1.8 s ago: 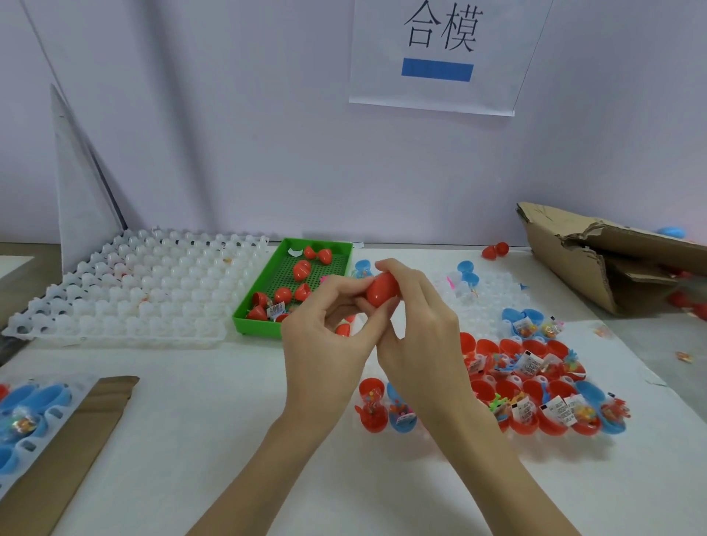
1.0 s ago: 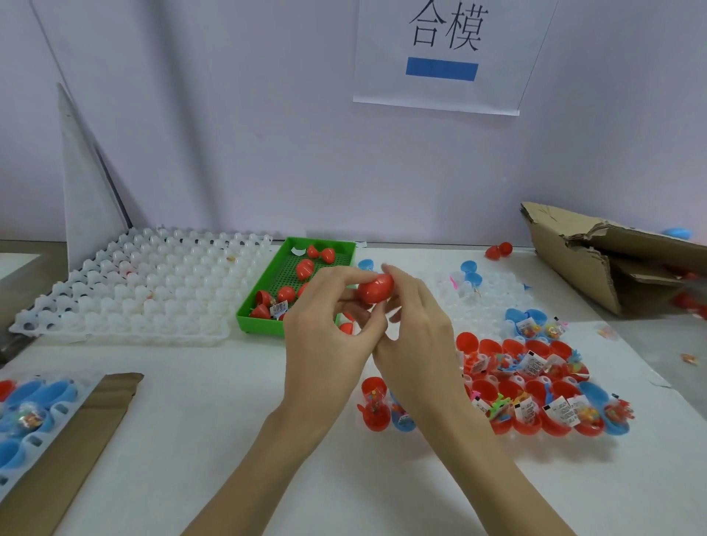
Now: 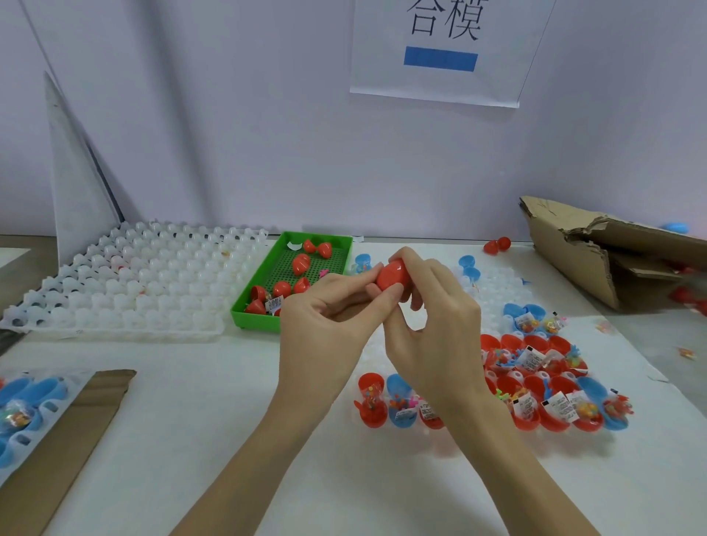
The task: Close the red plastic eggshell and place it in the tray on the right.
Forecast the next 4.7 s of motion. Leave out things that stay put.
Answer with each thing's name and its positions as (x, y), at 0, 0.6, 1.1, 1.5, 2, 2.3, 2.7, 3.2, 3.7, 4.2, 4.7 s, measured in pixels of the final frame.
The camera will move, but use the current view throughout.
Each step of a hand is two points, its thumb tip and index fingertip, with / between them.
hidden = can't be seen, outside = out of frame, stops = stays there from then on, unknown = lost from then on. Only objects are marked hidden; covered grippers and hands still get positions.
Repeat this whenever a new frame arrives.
red plastic eggshell: (392, 276) (390, 278) (373, 268) (374, 266) (372, 273) (379, 282) (380, 289) (371, 286) (375, 290) (314, 282) (315, 282)
left hand: (392, 294)/(385, 265) (388, 283)/(382, 264) (367, 282)/(361, 244) (371, 282)/(362, 249) (359, 268)/(370, 266) (363, 272)/(384, 281) (367, 278)/(385, 281) (364, 269)/(391, 290) (365, 269)/(394, 287) (292, 257)/(332, 307) (290, 265)/(334, 297)
right hand: (383, 293)/(396, 257) (378, 288)/(392, 252) (392, 269)/(383, 248) (394, 267)/(386, 247) (380, 289)/(375, 243) (365, 296)/(373, 262) (368, 301)/(372, 270) (355, 302)/(369, 257) (360, 305)/(364, 272) (375, 294)/(381, 255) (475, 304)/(463, 306)

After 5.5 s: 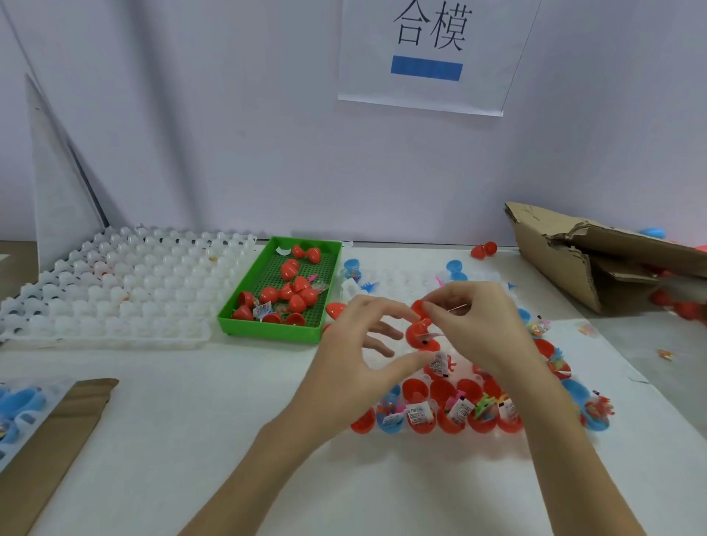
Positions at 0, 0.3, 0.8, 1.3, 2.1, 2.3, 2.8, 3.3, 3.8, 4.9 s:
red plastic eggshell: (422, 326) (395, 310) (365, 299) (375, 289) (363, 281) (359, 279) (357, 275) (357, 281) (361, 286) (368, 285)
left hand: (432, 352)/(418, 321) (395, 322)/(391, 316) (365, 304)/(361, 294) (370, 301)/(371, 286) (359, 293)/(353, 266) (361, 289)/(354, 264) (361, 288)/(354, 262) (359, 284)/(355, 270) (368, 291)/(362, 275) (364, 282)/(363, 276)
right hand: (426, 299)/(418, 298) (409, 287)/(406, 289) (375, 295)/(373, 276) (380, 284)/(385, 267) (371, 285)/(378, 264) (371, 282)/(370, 258) (374, 282)/(368, 250) (351, 303)/(365, 259) (365, 301)/(373, 268) (357, 299)/(378, 264)

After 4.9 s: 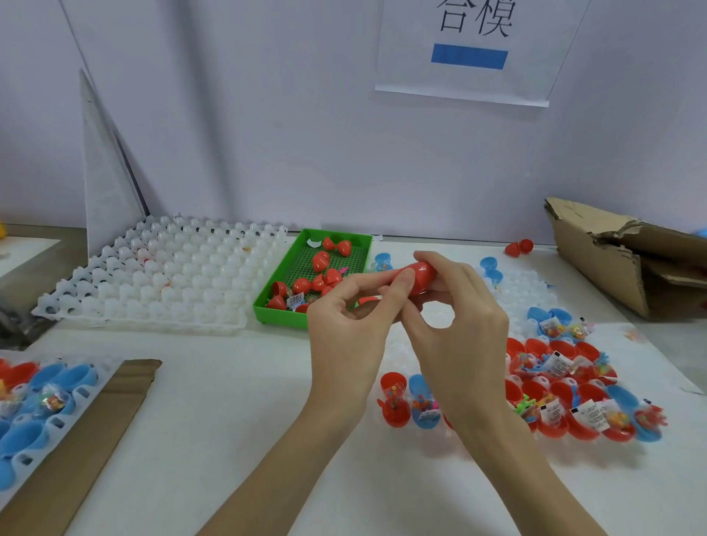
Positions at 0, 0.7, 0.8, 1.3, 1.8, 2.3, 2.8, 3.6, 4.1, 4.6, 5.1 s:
red plastic eggshell: (418, 277) (413, 281) (414, 282) (414, 282) (408, 279) (444, 247) (530, 247) hidden hidden hidden hidden
red plastic eggshell: (469, 354) (469, 354) (469, 354) (469, 354) (469, 354) (469, 354) (469, 354) (469, 327) (405, 300) (404, 289) (395, 300)
left hand: (406, 275)/(405, 269) (410, 283)/(404, 270) (416, 287)/(406, 272) (421, 296)/(404, 273) (417, 286)/(402, 273) (333, 246)/(390, 286) (334, 250)/(382, 296) (432, 329)/(420, 310) (417, 305)/(397, 286) (404, 296)/(399, 270) (405, 304)/(401, 274)
right hand: (396, 293)/(419, 258) (409, 291)/(415, 265) (408, 293)/(415, 264) (401, 300)/(415, 264) (395, 295)/(416, 247) (442, 245)/(432, 238) (525, 258)/(515, 257) (460, 305)/(460, 307) (413, 280)/(419, 289) (428, 274)/(425, 274) (411, 285)/(407, 290)

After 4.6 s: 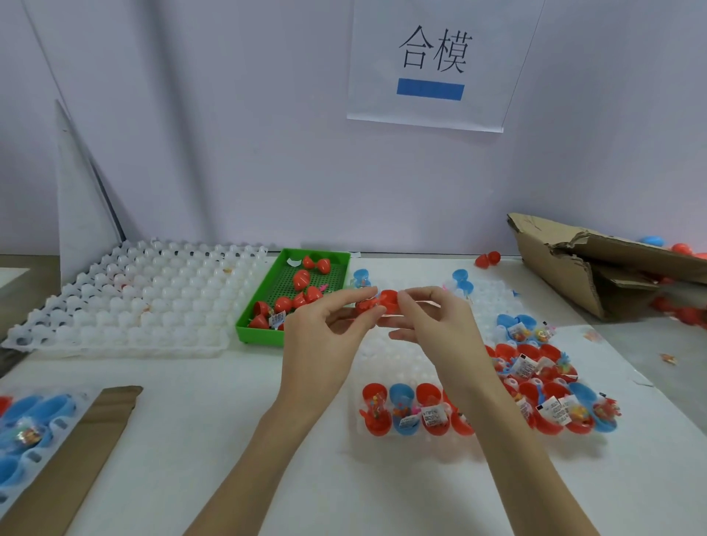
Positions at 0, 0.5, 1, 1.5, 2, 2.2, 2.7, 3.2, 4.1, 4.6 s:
red plastic eggshell: (379, 303) (370, 313) (377, 322) (377, 325) (375, 316) (378, 322) (385, 321) (372, 307) (379, 294) (376, 298)
left hand: (380, 310)/(375, 285) (382, 317)/(377, 289) (368, 309)/(377, 297) (372, 309)/(373, 301) (364, 313)/(359, 299) (370, 317)/(369, 308) (383, 323)/(392, 305) (362, 302)/(366, 287) (381, 309)/(386, 289) (368, 304)/(372, 286)
right hand: (402, 288)/(399, 288) (386, 299)/(383, 303) (392, 298)/(388, 301) (391, 305)/(387, 309) (391, 296)/(390, 304) (391, 302)/(393, 306) (393, 306)/(395, 306) (391, 298)/(392, 280) (396, 296)/(384, 273) (389, 305)/(376, 282)

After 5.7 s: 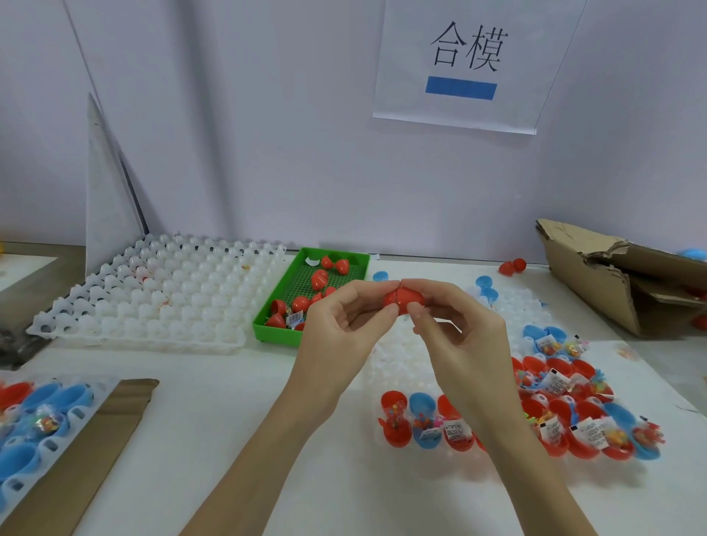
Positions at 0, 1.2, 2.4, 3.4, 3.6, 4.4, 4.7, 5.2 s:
red plastic eggshell: (403, 300) (411, 295) (419, 309) (412, 304) (411, 307) stops
left hand: (393, 308)/(398, 283) (410, 305)/(408, 274) (433, 318)/(419, 298) (397, 284)/(426, 308) (395, 286)/(428, 312) (410, 297)/(425, 314) (410, 297)/(421, 316) (400, 294)/(422, 318)
right hand: (407, 305)/(408, 282) (396, 316)/(412, 273) (398, 318)/(407, 292) (393, 317)/(412, 280) (394, 320)/(407, 280) (395, 327)/(393, 288) (388, 325)/(386, 302) (385, 325)/(395, 281)

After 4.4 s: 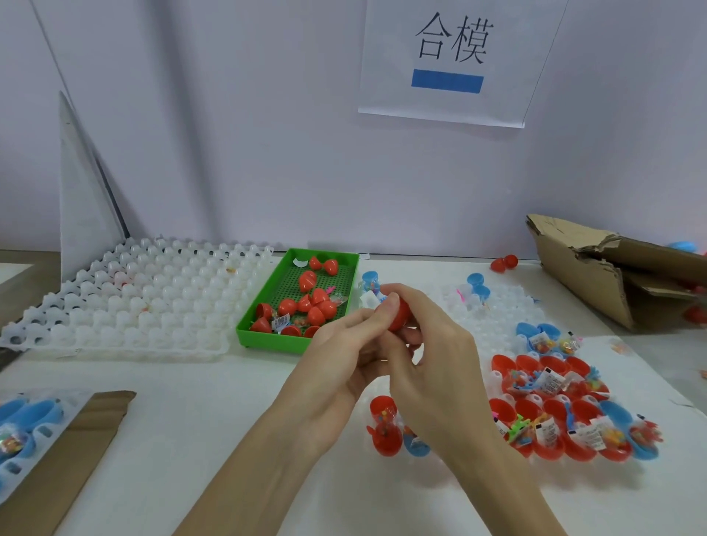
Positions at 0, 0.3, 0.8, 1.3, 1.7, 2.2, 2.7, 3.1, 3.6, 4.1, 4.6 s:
red plastic eggshell: (398, 315) (392, 313) (396, 313) (395, 313) (396, 313) (397, 311) (396, 315) (393, 307) (381, 312) (382, 316) (389, 312)
left hand: (396, 297)/(413, 314) (397, 297)/(409, 316) (386, 293)/(410, 319) (388, 297)/(414, 319) (388, 298)/(413, 317) (383, 293)/(419, 311) (398, 290)/(404, 324) (386, 285)/(420, 304) (400, 298)/(412, 329) (397, 297)/(396, 356) (376, 276)/(403, 353)
right hand: (383, 328)/(379, 288) (374, 326)/(371, 303) (371, 327)/(381, 281) (375, 331)/(380, 294) (374, 331)/(382, 292) (380, 328)/(384, 290) (377, 326)/(377, 289) (381, 321)/(385, 289) (371, 326)/(372, 308) (379, 328)/(376, 314) (371, 317)/(371, 326)

